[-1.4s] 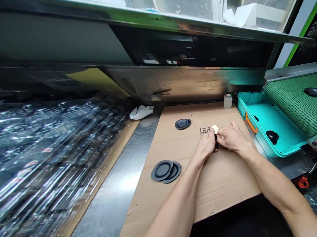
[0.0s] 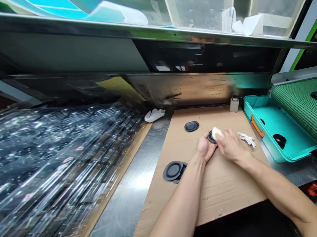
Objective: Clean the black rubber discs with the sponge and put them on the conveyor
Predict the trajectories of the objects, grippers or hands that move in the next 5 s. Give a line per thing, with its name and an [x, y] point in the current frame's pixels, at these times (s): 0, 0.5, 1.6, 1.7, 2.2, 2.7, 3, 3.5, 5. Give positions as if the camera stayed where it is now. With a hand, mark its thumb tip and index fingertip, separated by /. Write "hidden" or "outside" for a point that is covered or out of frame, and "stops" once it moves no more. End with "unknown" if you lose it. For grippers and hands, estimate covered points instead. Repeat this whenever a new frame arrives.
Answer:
black rubber disc: [212, 137] [204, 134] [216, 131] [210, 134] [163, 153] [173, 169] [176, 170] [184, 167] [177, 155]
black rubber disc: [314, 95] hidden hidden hidden hidden hidden hidden hidden [241, 122]
left hand: [209, 130]/[216, 129] [197, 131]/[204, 126] [207, 128]/[217, 127] [209, 128]/[219, 128] [176, 152]/[174, 143] [180, 170]/[177, 158] [183, 180]/[187, 161] [189, 172]/[189, 159] [244, 118]/[241, 114]
right hand: [217, 143]/[214, 138] [222, 141]/[221, 137] [216, 141]/[211, 133] [216, 141]/[211, 133] [219, 144]/[216, 140] stops

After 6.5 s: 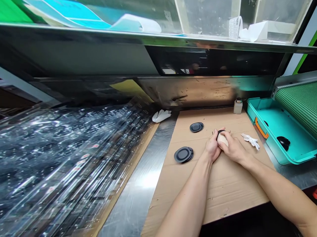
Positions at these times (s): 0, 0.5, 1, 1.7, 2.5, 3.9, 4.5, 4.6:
black rubber disc: [220, 134] [217, 137] [219, 138] [219, 140] [213, 134] [225, 147] [225, 149] [226, 146]
cream half-round sponge: [222, 140] [220, 135] [223, 137] [221, 138] [230, 135] [227, 133] stops
left hand: [216, 128]/[224, 128] [216, 129]/[222, 131] [216, 129]/[224, 131] [217, 128]/[224, 132] [207, 132]/[213, 126] [224, 136]/[228, 145] stops
right hand: [221, 141]/[221, 132] [222, 136]/[222, 131] [225, 135]/[225, 129] [224, 134]/[225, 129] [231, 133]/[234, 133] [226, 140]/[228, 143] stops

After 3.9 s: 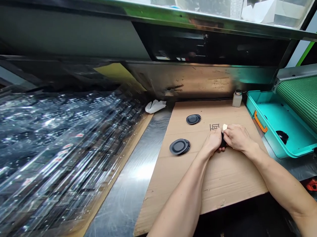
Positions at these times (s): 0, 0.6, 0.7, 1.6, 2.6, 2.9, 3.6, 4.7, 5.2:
black rubber disc: [223, 141] [224, 143] [225, 140] [213, 130] [212, 131] [214, 131] [206, 125] [215, 122] [188, 117]
cream half-round sponge: [225, 127] [224, 129] [225, 126] [223, 123] [217, 128] [225, 124] [222, 133] hidden [217, 141]
left hand: [222, 130]/[226, 139] [224, 130]/[227, 140] [224, 131]/[227, 140] [208, 125]/[216, 124] [209, 124]/[217, 122] [208, 124]/[216, 122] [197, 120]/[206, 118] [213, 122]/[217, 122] [192, 115]/[187, 114]
right hand: [224, 134]/[226, 137] [225, 135]/[227, 138] [225, 135]/[227, 138] [222, 131]/[219, 125] [215, 138]/[211, 134] [223, 133]/[220, 129] [220, 139]/[222, 137] [217, 146]/[217, 143] [216, 146]/[217, 142]

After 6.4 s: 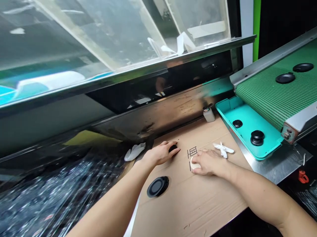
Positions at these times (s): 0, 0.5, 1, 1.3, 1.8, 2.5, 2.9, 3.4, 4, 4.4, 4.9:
black rubber disc: [173, 148] [170, 149] [168, 149] stops
black rubber disc: [285, 78] [285, 78] [270, 82] [189, 139] [189, 150] [190, 152] [190, 153] [191, 153] [190, 155] [192, 154] [186, 152]
cream half-round sponge: [194, 164] [197, 158] [199, 152] [201, 149] [193, 154] [193, 145] [198, 149] [197, 162] [194, 154] [198, 149] [199, 154]
left hand: [178, 148]/[176, 143] [264, 83]/[263, 80] [275, 80]/[261, 80] [194, 138]/[188, 132] [181, 147]/[190, 145] [185, 148]/[190, 145] [185, 148]/[190, 145] [184, 147]/[193, 146] [187, 148]/[192, 147] [186, 147]/[192, 146] [183, 148]/[189, 147]

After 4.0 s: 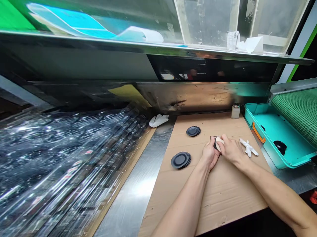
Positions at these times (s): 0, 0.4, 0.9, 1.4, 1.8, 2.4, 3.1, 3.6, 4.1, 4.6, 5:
black rubber disc: [216, 143] [218, 143] [217, 139] [214, 145] [221, 151] [225, 153] [215, 146] [223, 152] [215, 146] [215, 144] [212, 143]
cream half-round sponge: [219, 143] [223, 139] [225, 144] [227, 151] stops
twisted white cloth: [249, 147] [249, 147] [249, 147] [232, 138] [234, 146] [238, 161] [229, 137] [229, 146] [228, 138] [214, 149] [231, 148]
left hand: [215, 136]/[220, 136] [214, 135]/[220, 136] [216, 134]/[219, 135] [208, 134]/[222, 141] [218, 137]/[228, 147] [224, 138]/[229, 154] [213, 140]/[223, 143] [219, 139]/[227, 150] [212, 139]/[223, 142] [211, 137]/[221, 138] [205, 137]/[216, 135]
right hand: [221, 139]/[224, 137] [223, 138]/[226, 138] [225, 138]/[226, 141] [228, 138]/[227, 140] [223, 143]/[222, 146] [226, 146]/[227, 152] [229, 136]/[229, 137] [227, 146]/[225, 147] [229, 139]/[227, 141] [216, 150]/[216, 152] [224, 146]/[223, 147]

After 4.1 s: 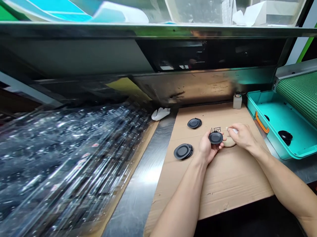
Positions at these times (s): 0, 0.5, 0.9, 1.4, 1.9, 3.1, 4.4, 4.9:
black rubber disc: [215, 138] [215, 135] [212, 135] [205, 133] [216, 131] [219, 134] hidden hidden
stack of black rubber discs: [184, 153] [184, 153] [184, 153] [184, 153] [184, 153] [184, 153] [186, 149] outside
cream half-round sponge: [229, 142] [229, 142] [229, 142] [223, 133] [213, 137] [228, 129] [231, 133] [231, 133]
twisted white cloth: [228, 129] [213, 140] [231, 139] [250, 138] stops
left hand: [212, 130]/[223, 133] [211, 128]/[221, 129] [205, 128]/[216, 127] [198, 127]/[207, 126] [210, 128]/[218, 127] [229, 137]/[211, 118] [193, 153]/[191, 143] outside/[252, 233]
right hand: [229, 130]/[227, 132] [217, 141]/[216, 143] [225, 137]/[224, 139] [224, 137]/[222, 130] [214, 139]/[213, 132] [229, 137]/[225, 128] [288, 184]/[285, 171] [312, 183]/[312, 177]

